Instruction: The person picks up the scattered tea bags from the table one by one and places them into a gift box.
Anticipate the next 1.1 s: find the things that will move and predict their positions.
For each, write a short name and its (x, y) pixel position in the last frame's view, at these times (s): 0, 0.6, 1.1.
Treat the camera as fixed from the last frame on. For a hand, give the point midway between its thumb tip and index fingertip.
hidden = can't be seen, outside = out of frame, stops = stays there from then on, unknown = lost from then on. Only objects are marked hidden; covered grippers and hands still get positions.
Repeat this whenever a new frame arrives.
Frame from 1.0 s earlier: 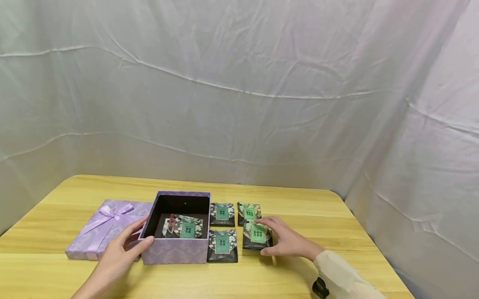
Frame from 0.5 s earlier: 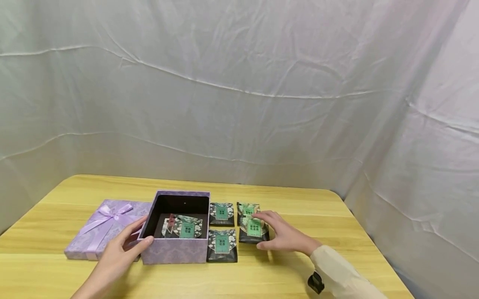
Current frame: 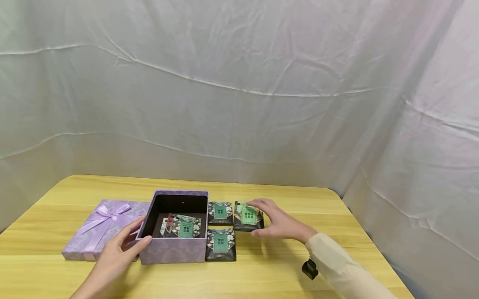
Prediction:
light green label tea bag: (249, 217) (231, 208) (210, 209)
right hand: (250, 218) (233, 210) (213, 209)

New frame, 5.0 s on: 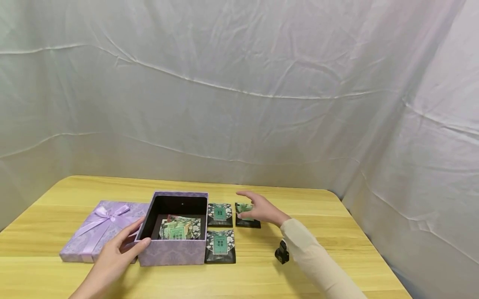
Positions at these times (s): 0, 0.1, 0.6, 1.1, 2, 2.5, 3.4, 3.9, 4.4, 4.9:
light green label tea bag: (246, 213) (246, 213) (247, 215) (248, 215) (248, 216) (250, 215) (241, 214) (232, 209) (221, 205) (203, 205)
right hand: (238, 204) (240, 205) (247, 212) (249, 215) (249, 216) (251, 215) (242, 214) (234, 209) (223, 204) (204, 206)

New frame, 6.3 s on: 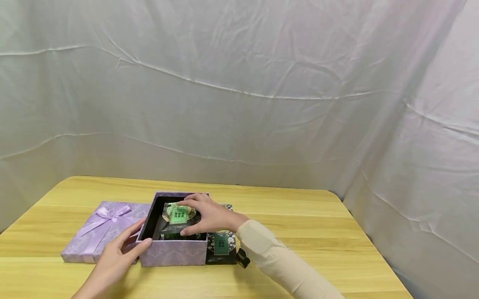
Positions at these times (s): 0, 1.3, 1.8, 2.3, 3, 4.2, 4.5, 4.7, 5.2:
light green label tea bag: (178, 218) (181, 232) stops
teal label floral tea bag: (222, 248) (222, 248) (222, 248) (222, 248) (221, 247) (230, 238) (232, 232) (232, 229) (231, 220)
right hand: (180, 217) (196, 207) (217, 210) (224, 233) (223, 250) (232, 239) (234, 233) (235, 230) (233, 222)

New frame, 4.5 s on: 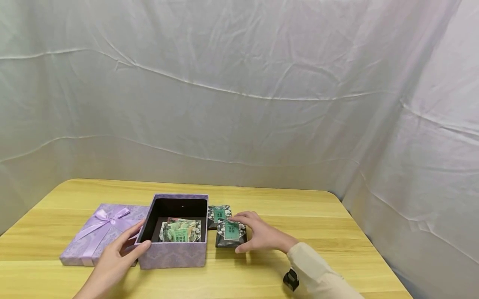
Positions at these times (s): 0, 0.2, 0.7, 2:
teal label floral tea bag: (231, 233) (231, 230) (229, 222) (199, 214)
right hand: (233, 234) (234, 231) (232, 223) (202, 215)

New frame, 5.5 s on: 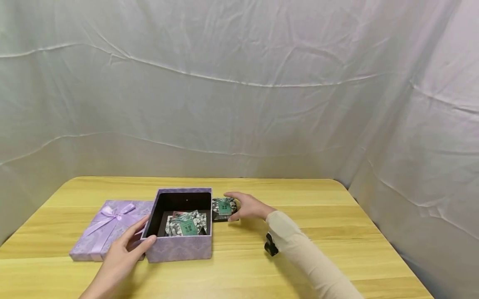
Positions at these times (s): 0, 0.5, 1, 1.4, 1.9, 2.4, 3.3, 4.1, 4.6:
teal label floral tea bag: (225, 208) (224, 209) (224, 211) (225, 212) (227, 211) (229, 213) (237, 211) (223, 206) (203, 202)
right hand: (227, 207) (228, 210) (229, 211) (229, 212) (231, 212) (234, 213) (242, 211) (229, 206) (210, 202)

